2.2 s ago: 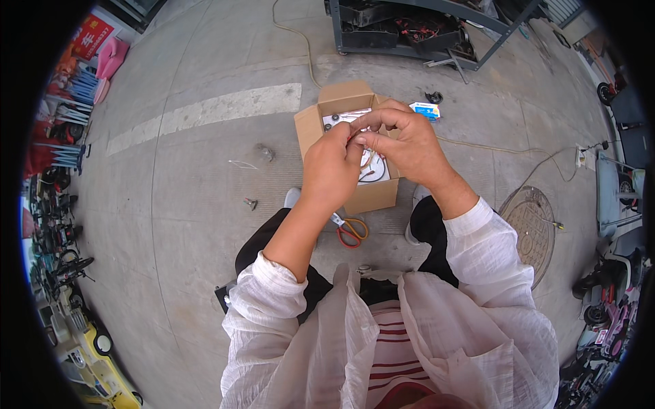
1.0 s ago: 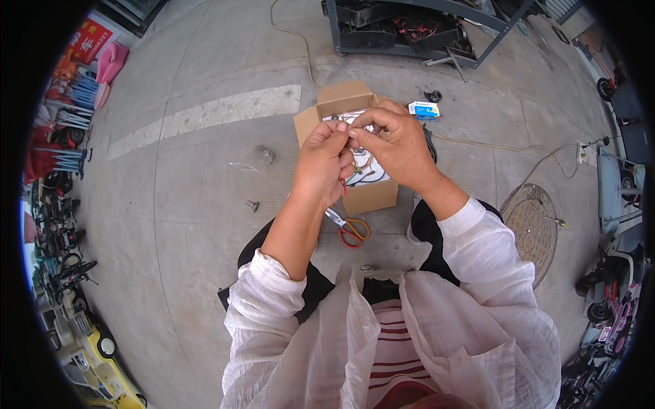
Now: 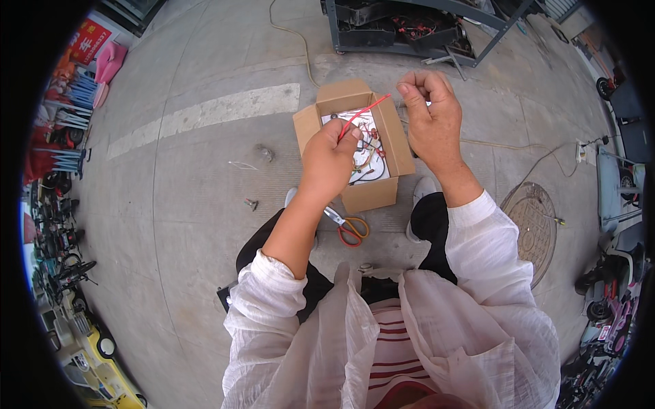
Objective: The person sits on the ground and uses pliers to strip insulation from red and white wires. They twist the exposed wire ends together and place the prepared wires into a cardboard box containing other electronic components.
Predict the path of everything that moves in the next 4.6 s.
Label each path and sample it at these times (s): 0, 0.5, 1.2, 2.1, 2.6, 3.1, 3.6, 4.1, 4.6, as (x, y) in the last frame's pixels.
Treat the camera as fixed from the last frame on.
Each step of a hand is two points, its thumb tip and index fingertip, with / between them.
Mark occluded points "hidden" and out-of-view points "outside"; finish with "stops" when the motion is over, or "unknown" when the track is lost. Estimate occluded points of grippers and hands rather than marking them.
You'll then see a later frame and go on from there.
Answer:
red insulated wire: (360, 111) (378, 134) (352, 142) (344, 151) (348, 153) (369, 136) (340, 162) (345, 150) (332, 158)
bundle of bare copper strands: hidden (263, 105) hidden (348, 119) (350, 120) (344, 118) (339, 116) (325, 111) (309, 105)
left hand: (354, 133)/(357, 140) (274, 110)/(283, 114) (346, 120)/(356, 127) (344, 121)/(354, 127) (349, 123)/(355, 131) (363, 134)/(362, 139) (339, 125)/(347, 131) (344, 123)/(353, 131) (310, 111)/(318, 114)
right hand: (399, 91)/(402, 89) (383, 117)/(386, 115) (356, 124)/(357, 127) (376, 119)/(375, 119) (360, 119)/(361, 119) (379, 97)/(370, 113) (422, 80)/(419, 84) (354, 126)/(358, 125) (346, 147)/(350, 155)

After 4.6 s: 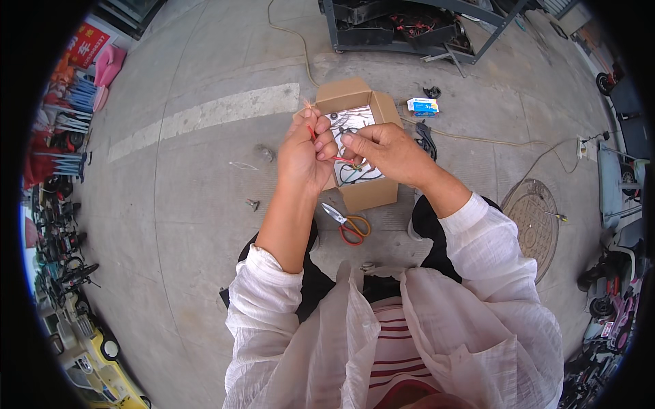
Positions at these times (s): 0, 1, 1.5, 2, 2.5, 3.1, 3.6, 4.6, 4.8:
bundle of bare copper strands: (308, 104) (342, 121) (357, 145) (354, 136) (353, 129) (370, 114) (382, 117) (358, 117) (358, 117)
left hand: (309, 110)/(318, 113) (334, 116)/(341, 122) (354, 141)/(356, 153) (347, 135)/(357, 143) (332, 149)/(337, 155) (299, 151)/(305, 159) (263, 123)/(272, 125) (339, 137)/(348, 139) (341, 137)/(350, 141)
right hand: (346, 145)/(351, 153) (358, 133)/(356, 93) (369, 142)/(359, 135) (370, 141)/(367, 134) (386, 124)/(381, 118) (418, 107)/(415, 102) (421, 111)/(418, 104) (395, 110)/(392, 104) (396, 110)/(393, 104)

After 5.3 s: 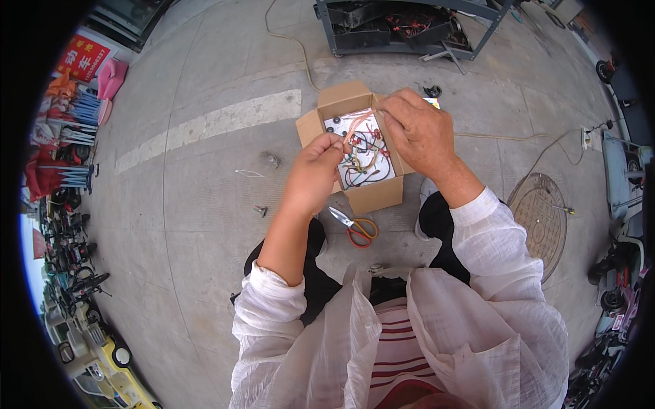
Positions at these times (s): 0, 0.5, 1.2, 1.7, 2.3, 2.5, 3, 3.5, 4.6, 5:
bundle of bare copper strands: (355, 124) (351, 121) (347, 127) (332, 145) (328, 151) (321, 127) (356, 158) (360, 156) (361, 153) (362, 149)
left hand: (342, 143)/(350, 151) (331, 135)/(339, 147) (324, 140)/(330, 147) (314, 122)/(329, 120) (301, 120)/(313, 122) (310, 122)/(321, 127) (353, 149)/(358, 157) (360, 158)/(364, 163) (361, 160)/(364, 175) (358, 153)/(361, 169)
right hand: (390, 116)/(387, 110) (388, 122)/(386, 115) (380, 134)/(382, 128) (342, 162)/(343, 163) (338, 172)/(338, 162) (354, 158)/(351, 138) (364, 159)/(355, 145) (368, 163)/(362, 154) (368, 158)/(376, 156) (365, 152)/(370, 156)

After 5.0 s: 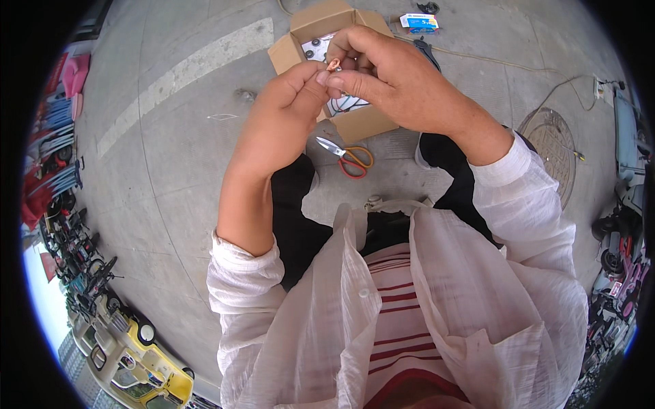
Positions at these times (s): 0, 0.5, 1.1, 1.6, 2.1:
bundle of bare copper strands: (333, 66) (340, 72) (335, 94) (332, 84) (328, 72)
left hand: (327, 73)/(335, 93) (337, 78)/(348, 98) (335, 71)/(361, 89) (326, 71)/(356, 88) (333, 76)/(350, 90)
right hand: (334, 70)/(346, 75) (343, 59)/(363, 76) (328, 56)/(334, 73) (331, 55)/(325, 72) (323, 62)/(329, 73)

